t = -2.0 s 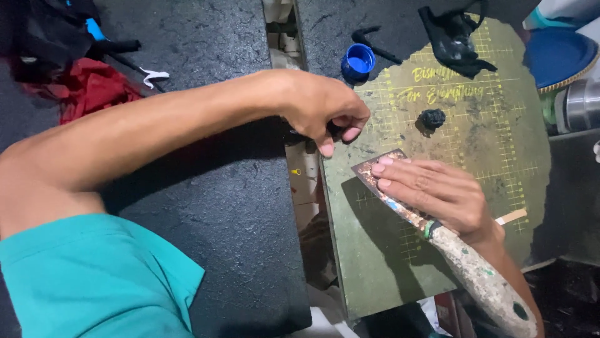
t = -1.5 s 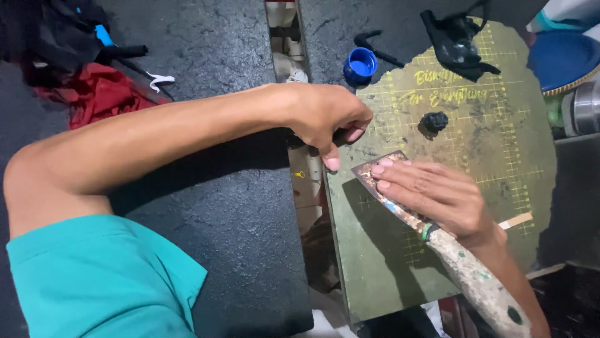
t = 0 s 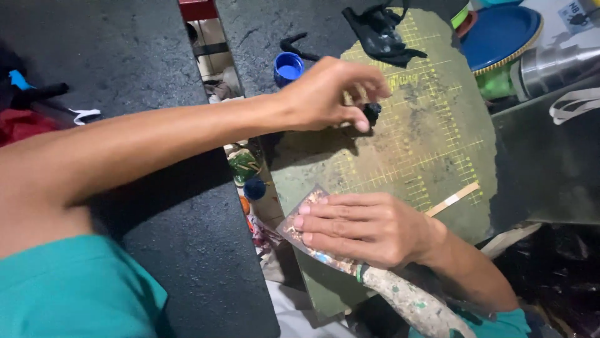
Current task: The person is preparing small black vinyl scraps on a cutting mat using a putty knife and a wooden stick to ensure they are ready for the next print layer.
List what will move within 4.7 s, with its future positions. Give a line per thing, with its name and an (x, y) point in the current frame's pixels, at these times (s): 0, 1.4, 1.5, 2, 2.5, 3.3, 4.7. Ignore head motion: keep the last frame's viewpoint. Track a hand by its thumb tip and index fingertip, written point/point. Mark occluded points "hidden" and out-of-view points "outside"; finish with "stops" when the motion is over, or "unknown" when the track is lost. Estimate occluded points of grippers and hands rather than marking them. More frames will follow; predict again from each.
putty knife with paint-stained white handle: (364, 273) (368, 255) (378, 240) (409, 196) (392, 185) (333, 209) (332, 192)
crumpled ball of black vinyl scraps: (369, 114) (376, 97) stops
left hand: (369, 123)/(381, 99) (361, 90)/(384, 58) (348, 82)/(365, 74) (284, 195)/(320, 150) (262, 181)/(270, 159) (265, 167)/(281, 149) (272, 167)/(276, 152)
right hand: (320, 246)/(303, 239) (325, 226)/(311, 215) (333, 214)/(325, 203) (375, 156)/(373, 132) (362, 154)/(361, 121) (319, 186)/(288, 171) (310, 178)/(283, 164)

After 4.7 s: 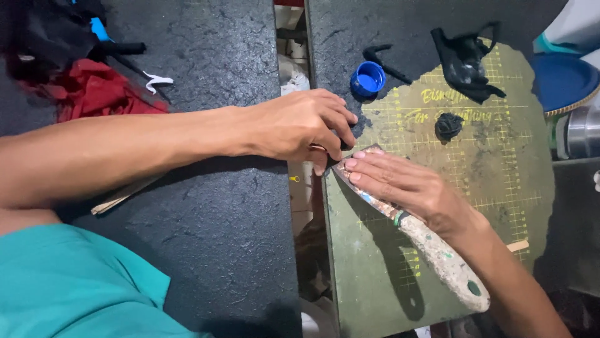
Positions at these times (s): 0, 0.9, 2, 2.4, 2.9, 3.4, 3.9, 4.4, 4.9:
putty knife with paint-stained white handle: (400, 219) (410, 219) (387, 237) stops
left hand: (327, 173)/(335, 158) (330, 166)/(339, 155) (322, 176)/(333, 169) (322, 177)/(334, 167) (322, 176)/(337, 165) (319, 178)/(339, 162) (319, 175)/(339, 162) (313, 177)/(340, 162) (323, 181)/(341, 164)
right hand: (375, 197)/(353, 177) (384, 197)/(360, 179) (368, 210)/(343, 190) (373, 212)/(345, 189) (369, 210)/(344, 190) (364, 208)/(346, 190) (371, 208)/(347, 187) (363, 207)/(344, 188) (373, 205)/(349, 185)

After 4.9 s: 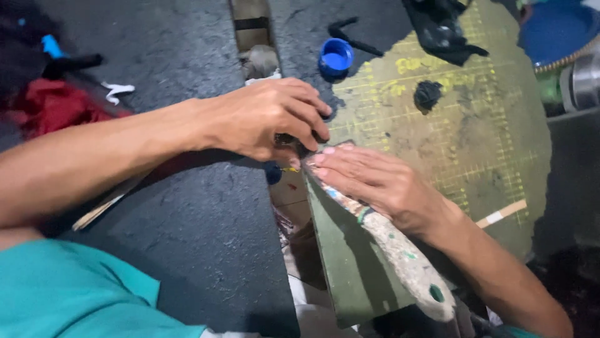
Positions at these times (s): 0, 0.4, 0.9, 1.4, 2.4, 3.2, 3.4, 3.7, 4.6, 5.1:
left hand: (300, 170)/(315, 150) (299, 160)/(318, 147) (309, 157)/(299, 149) (303, 160)/(309, 149) (299, 158)/(313, 145) (299, 151)/(315, 147) (299, 159)/(315, 147) (300, 158)/(316, 146) (302, 148)/(316, 144) (299, 157)/(321, 139)

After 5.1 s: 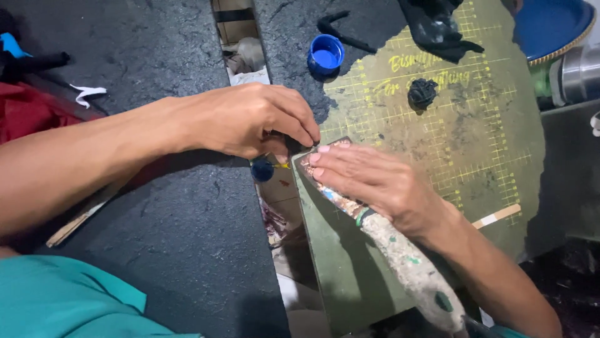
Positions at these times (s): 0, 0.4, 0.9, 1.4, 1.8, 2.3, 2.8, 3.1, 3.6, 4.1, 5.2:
putty knife with paint-stained white handle: (364, 217) (349, 222) (360, 216) (352, 215) (356, 216) (351, 219) (355, 218) (350, 217) (357, 218) (365, 208) (350, 216)
left hand: (288, 162)/(311, 142) (289, 154)/(311, 145) (282, 167)/(313, 141) (283, 152)/(310, 144) (287, 154)/(312, 140) (286, 156)/(296, 129) (285, 179)/(299, 129) (284, 167)/(300, 131) (288, 164)/(293, 139) (285, 171)/(298, 138) (289, 169)/(297, 137)
right hand: (333, 187)/(318, 176) (326, 190)/(302, 174) (327, 200)/(315, 171) (327, 189)/(306, 168) (337, 186)/(311, 171) (332, 186)/(309, 169) (338, 188)/(310, 172) (338, 190)/(309, 168) (338, 187)/(314, 171) (327, 195)/(317, 165) (336, 189)/(307, 169)

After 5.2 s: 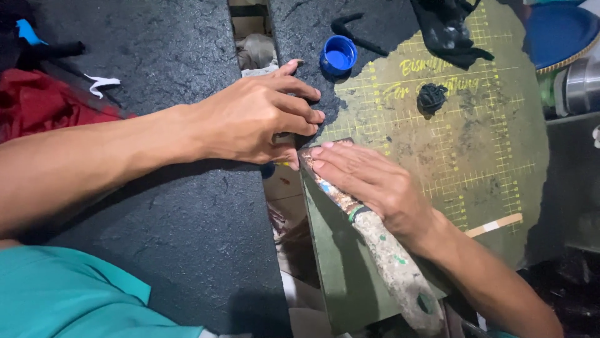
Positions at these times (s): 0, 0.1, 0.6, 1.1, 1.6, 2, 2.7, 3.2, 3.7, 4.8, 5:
putty knife with paint-stained white handle: (357, 213) (358, 213) (370, 211) (371, 206) (361, 209) (367, 212) (370, 212) (363, 208) (355, 211) (382, 205) (403, 214)
left hand: (296, 165)/(306, 134) (296, 163)/(308, 133) (295, 154)/(309, 133) (297, 157)/(311, 132) (299, 153)/(311, 132) (293, 161)/(311, 129) (301, 162)/(312, 130) (302, 152)/(315, 130) (297, 153)/(314, 132) (303, 155)/(315, 131) (308, 177)/(321, 132)
right hand: (344, 187)/(316, 166) (343, 184)/(318, 165) (346, 182)/(323, 165) (340, 180)/(326, 159) (342, 179)/(321, 160) (342, 183)/(324, 166) (361, 211)/(329, 167) (362, 216)/(324, 164) (341, 212)/(317, 165) (390, 228)/(330, 163) (410, 231)/(346, 161)

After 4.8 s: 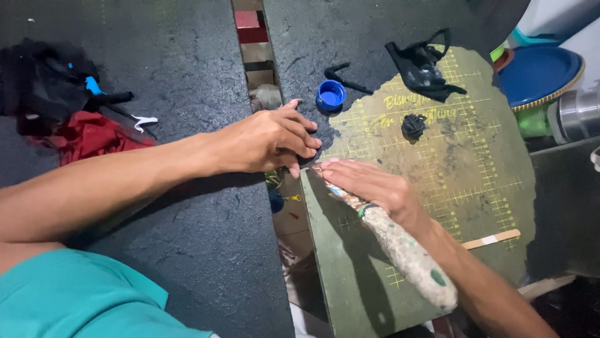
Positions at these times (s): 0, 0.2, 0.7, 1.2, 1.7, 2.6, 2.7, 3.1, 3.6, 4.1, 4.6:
putty knife with paint-stained white handle: (367, 210) (385, 216) (371, 222) (379, 227) (373, 240) (354, 219) (350, 218) (356, 218) (360, 219) (374, 233) (384, 228)
left hand: (302, 175)/(312, 155) (306, 193)/(317, 155) (318, 166)/(311, 154) (316, 178)/(310, 153) (318, 160)/(312, 153) (312, 154)/(315, 151) (312, 154)/(316, 151) (312, 149)/(314, 150) (311, 146)/(314, 148) (312, 170)/(311, 149) (312, 165)/(316, 152)
right hand: (371, 226)/(324, 179) (388, 227)/(337, 177) (361, 233)/(330, 185) (371, 243)/(334, 189) (346, 227)/(325, 203) (331, 208)/(314, 182) (328, 207)/(312, 183) (328, 201)/(314, 180) (332, 208)/(317, 181) (342, 225)/(325, 196) (373, 243)/(337, 189)

